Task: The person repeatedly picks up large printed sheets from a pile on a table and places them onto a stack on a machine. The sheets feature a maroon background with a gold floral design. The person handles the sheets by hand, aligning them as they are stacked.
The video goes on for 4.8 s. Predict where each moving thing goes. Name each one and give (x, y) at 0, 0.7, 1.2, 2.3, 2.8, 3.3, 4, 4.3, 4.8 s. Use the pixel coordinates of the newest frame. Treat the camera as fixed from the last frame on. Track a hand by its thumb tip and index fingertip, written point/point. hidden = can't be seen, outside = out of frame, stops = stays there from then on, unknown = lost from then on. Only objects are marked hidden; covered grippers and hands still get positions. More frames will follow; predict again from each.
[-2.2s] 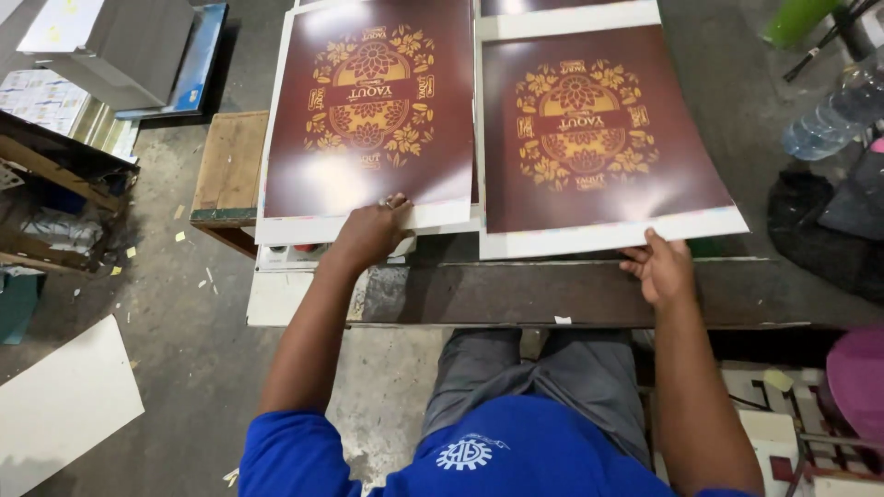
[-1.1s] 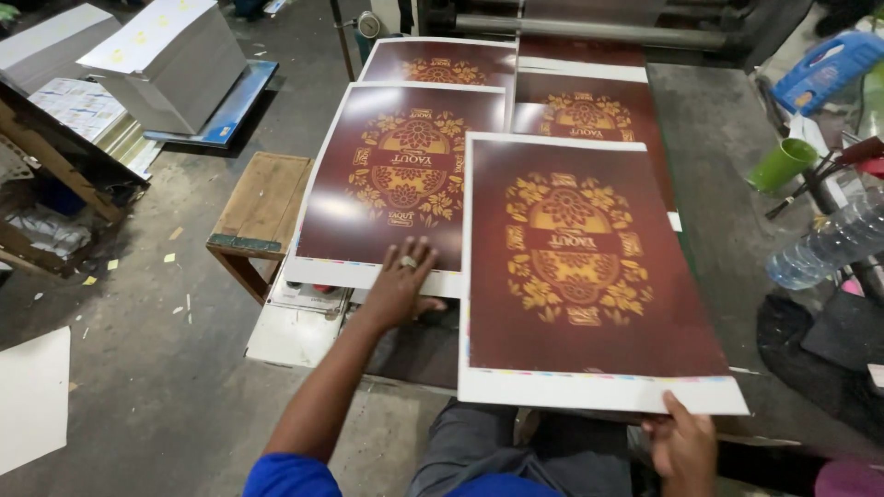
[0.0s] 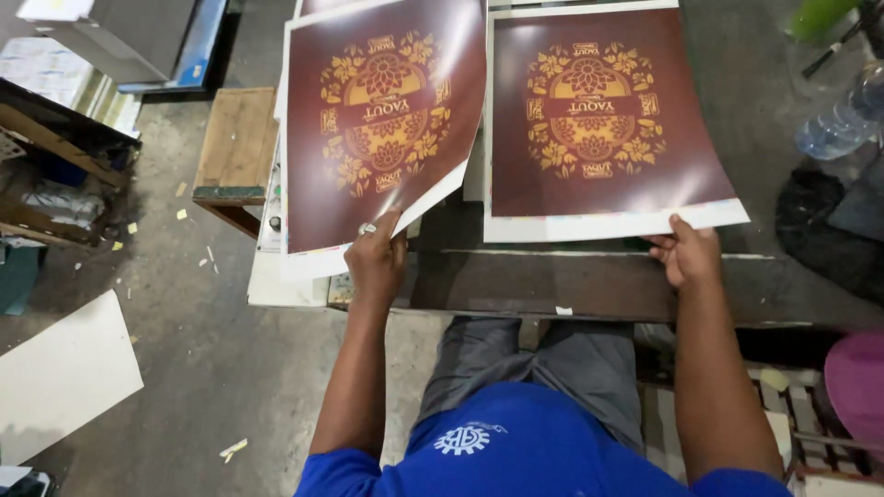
maroon and gold printed sheet: (591, 108) outside outside outside outside hidden hidden hidden hidden
maroon and gold printed sheet: (384, 110) (464, 132) (579, 172) (524, 43) stops
maroon and gold printed sheet: outside outside outside (373, 106) (480, 156) (574, 205) (556, 143) (554, 94) (404, 36)
maroon and gold printed sheet: hidden hidden hidden outside outside outside (359, 50) (362, 29) (468, 144)
left hand: (400, 229)/(396, 207) (536, 264)/(522, 213) (415, 139)/(375, 90) (423, 260)/(421, 242) (464, 167)/(460, 157) (410, 136)/(394, 109) (390, 129)/(386, 136) (387, 135)/(387, 138) (526, 288)/(519, 273)
right hand: (672, 216)/(668, 213) (589, 270)/(585, 258) (707, 328)/(714, 305) (620, 238)/(605, 242) (626, 282)/(625, 274) (702, 350)/(707, 335) (660, 264)/(662, 258) (646, 207)/(635, 209) (569, 280)/(557, 271)

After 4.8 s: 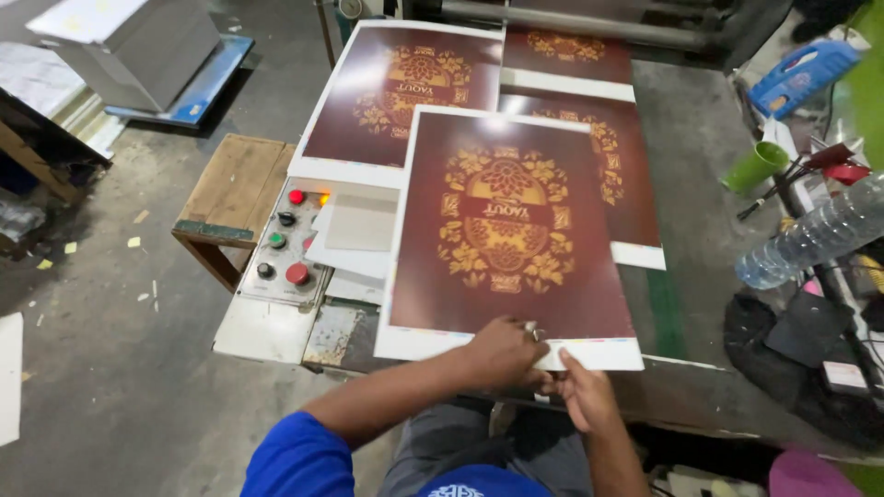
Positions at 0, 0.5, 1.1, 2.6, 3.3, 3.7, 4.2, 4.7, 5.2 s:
maroon and gold printed sheet: (506, 218) (608, 281) (584, 247) (565, 121) (565, 121) (565, 121) (565, 121) hidden hidden
maroon and gold printed sheet: (412, 90) (412, 90) (412, 136) (597, 290) (577, 222) (587, 163) stops
maroon and gold printed sheet: hidden hidden hidden (407, 90) (412, 113) (438, 146) (524, 235) (597, 295) (573, 260)
maroon and gold printed sheet: hidden hidden hidden hidden hidden (406, 97) (406, 97) (406, 97) (403, 127)
left hand: (532, 358)/(526, 342) (434, 217)/(409, 170) (407, 185)/(406, 189) (405, 193)/(398, 169) (401, 201)/(400, 202) (449, 253)/(448, 237) (472, 252)/(466, 247) (410, 202)/(399, 177) (393, 199)/(394, 201)
right hand: (566, 356)/(554, 347) (689, 428)/(698, 413) (648, 371)/(652, 365) (668, 432)/(672, 410) (623, 359)/(623, 351) (594, 369)/(594, 352) (610, 380)/(613, 367) (667, 438)/(676, 420) (634, 401)/(640, 389)

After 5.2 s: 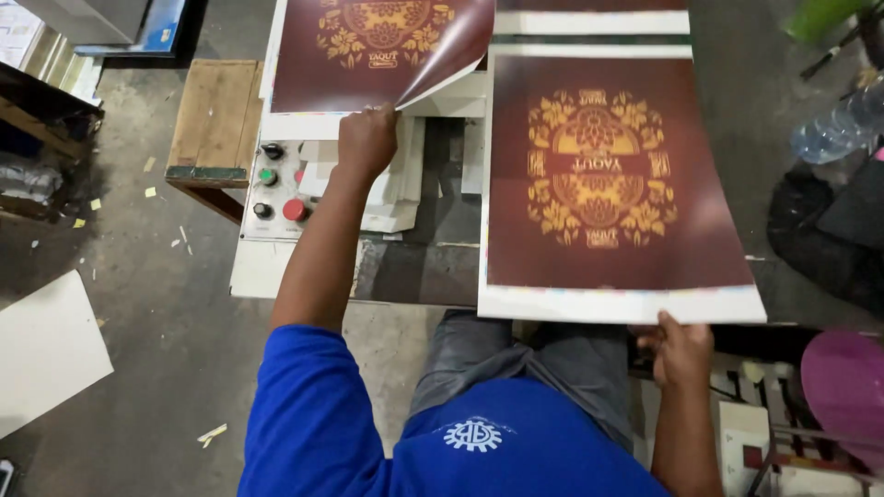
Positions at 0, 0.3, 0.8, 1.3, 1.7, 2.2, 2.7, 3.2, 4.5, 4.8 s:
maroon and gold printed sheet: (599, 166) (602, 114) outside outside outside outside outside outside hidden hidden
maroon and gold printed sheet: (387, 17) (392, 6) (482, 117) (599, 183) (606, 221) (600, 171) outside stops
maroon and gold printed sheet: hidden hidden outside outside outside (411, 84) (455, 97) (565, 160) (602, 120) outside
maroon and gold printed sheet: hidden hidden hidden hidden hidden hidden outside outside (402, 110) (391, 132)
left hand: (388, 113)/(390, 115) (393, 116)/(390, 116) (551, 278)/(535, 254) (424, 121)/(382, 68) (385, 107)/(383, 103) (390, 199)/(387, 198) (507, 260)/(507, 236) (445, 112)/(424, 77) (396, 222)/(394, 210) (486, 260)/(479, 235)
right hand: (663, 310)/(669, 296) (661, 248)/(659, 240) (581, 265)/(572, 248) (678, 341)/(680, 321) (693, 372)/(702, 353) (669, 291)/(671, 279) (600, 285)/(595, 259) (670, 318)/(673, 303) (662, 257)/(661, 248) (603, 286)/(598, 267)

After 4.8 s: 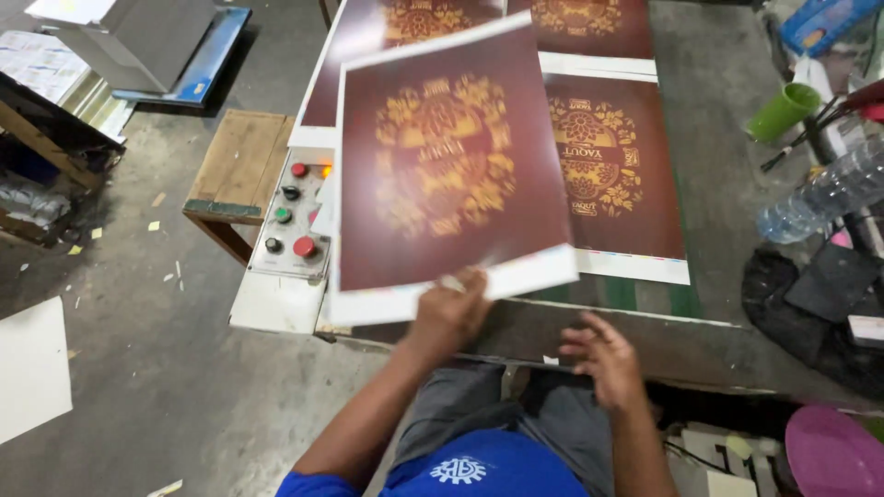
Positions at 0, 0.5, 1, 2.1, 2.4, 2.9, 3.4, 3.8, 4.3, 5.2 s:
maroon and gold printed sheet: (442, 155) (524, 220) (570, 260) (597, 155) (597, 155) (597, 155) (597, 155) (597, 155) (597, 155) hidden
maroon and gold printed sheet: (421, 21) (421, 21) (421, 21) (473, 185) (493, 228) (589, 256) (593, 244) (595, 186) (557, 70) (557, 70)
maroon and gold printed sheet: hidden hidden hidden (411, 63) (411, 63) (411, 63) (415, 103) (423, 103) (466, 141) (608, 281)
maroon and gold printed sheet: hidden hidden hidden hidden hidden hidden hidden hidden (330, 148) (393, 132)
left hand: (486, 296)/(480, 272) (460, 197)/(448, 175) (408, 159)/(406, 155) (499, 307)/(494, 289) (552, 348)/(556, 310) (429, 189)/(415, 152) (412, 168)/(408, 176) (405, 199)/(406, 194) (508, 290)/(509, 266) (389, 206)/(394, 195)
right hand: (593, 332)/(588, 315) (642, 363)/(646, 350) (680, 419)/(691, 391) (614, 341)/(614, 322) (594, 353)/(587, 343) (690, 415)/(700, 394) (688, 405)/(694, 397) (661, 308)/(660, 303) (574, 332)/(572, 311) (700, 431)/(704, 413)

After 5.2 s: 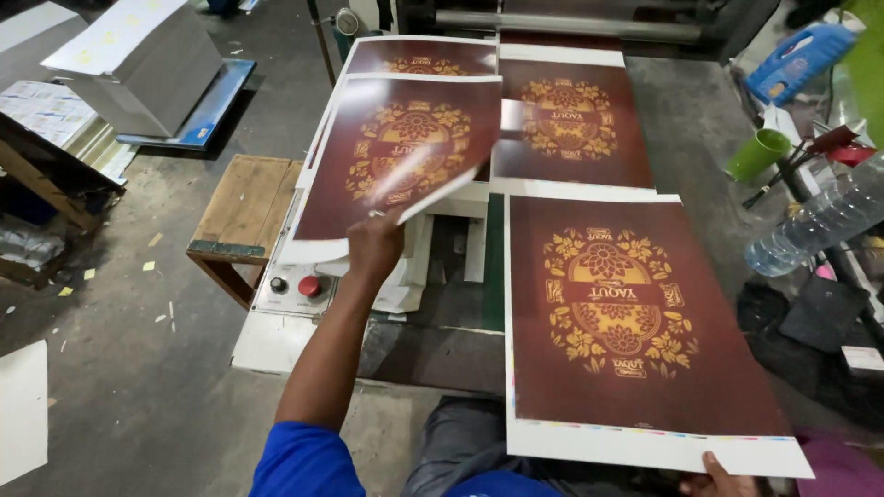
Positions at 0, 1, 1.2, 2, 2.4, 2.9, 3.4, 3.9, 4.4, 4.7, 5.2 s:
maroon and gold printed sheet: (615, 297) (570, 89) (570, 89) (570, 89) (570, 89) (570, 89) (570, 89) hidden hidden hidden hidden
maroon and gold printed sheet: (407, 152) (439, 155) (496, 191) (605, 269) (603, 283) (592, 213) (568, 113) (568, 113) (568, 113) (568, 113) hidden
maroon and gold printed sheet: (421, 62) (421, 62) (421, 62) (421, 62) (424, 92) (470, 177) (476, 234) (585, 265) (602, 281) (595, 247) (606, 201)
maroon and gold printed sheet: hidden hidden hidden hidden hidden hidden (413, 86) (413, 86) (408, 113) (433, 164) (480, 209)
left hand: (400, 223)/(405, 213) (440, 295)/(454, 255) (524, 334)/(532, 297) (426, 208)/(413, 175) (405, 173)/(403, 175) (439, 263)/(435, 270) (563, 390)/(559, 371) (453, 196)/(426, 158) (420, 170)/(416, 177) (439, 236)/(437, 239) (518, 341)/(517, 320)
right hand: (706, 453)/(710, 434) (617, 351)/(619, 335) (579, 349)/(571, 329) (707, 440)/(709, 421) (697, 447)/(698, 432) (664, 336)/(662, 327) (581, 360)/(572, 352) (688, 421)/(690, 412) (693, 434)/(699, 423) (665, 381)/(668, 373) (612, 372)/(609, 351)

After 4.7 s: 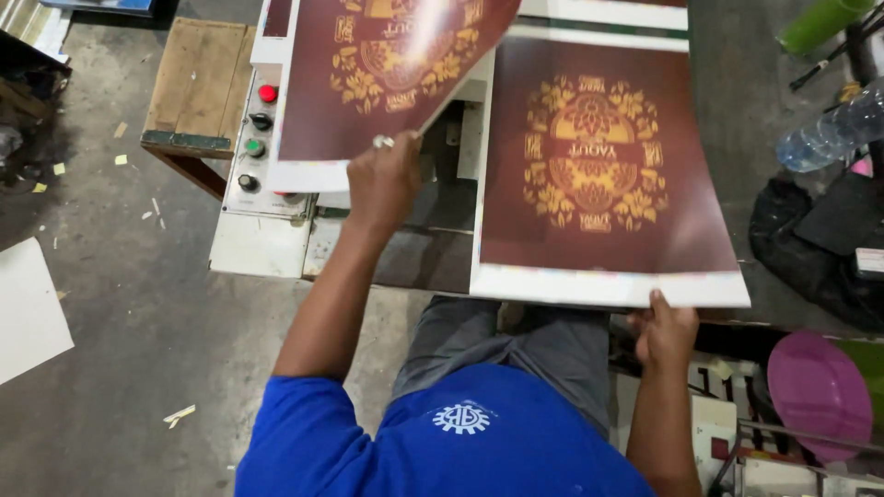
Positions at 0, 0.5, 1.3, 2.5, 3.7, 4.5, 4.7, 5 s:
maroon and gold printed sheet: (597, 149) (615, 90) (615, 90) (615, 90) hidden hidden hidden hidden
maroon and gold printed sheet: (401, 41) (459, 107) (613, 178) outside stops
maroon and gold printed sheet: hidden (299, 13) (299, 13) (425, 93) (600, 216) (607, 102) stops
maroon and gold printed sheet: hidden hidden hidden outside outside (402, 77) (438, 119) (500, 149)
left hand: (414, 139)/(413, 142) (503, 257)/(503, 235) (448, 92)/(414, 39) (496, 249)/(495, 235) (391, 70)/(386, 80) (424, 212)/(424, 190) (510, 269)/(506, 246) (518, 219)/(518, 205)
right hand: (654, 291)/(658, 282) (602, 284)/(601, 262) (683, 346)/(692, 336) (620, 286)/(618, 272) (672, 341)/(691, 322) (655, 273)/(655, 261) (593, 295)/(592, 274) (603, 289)/(608, 278)

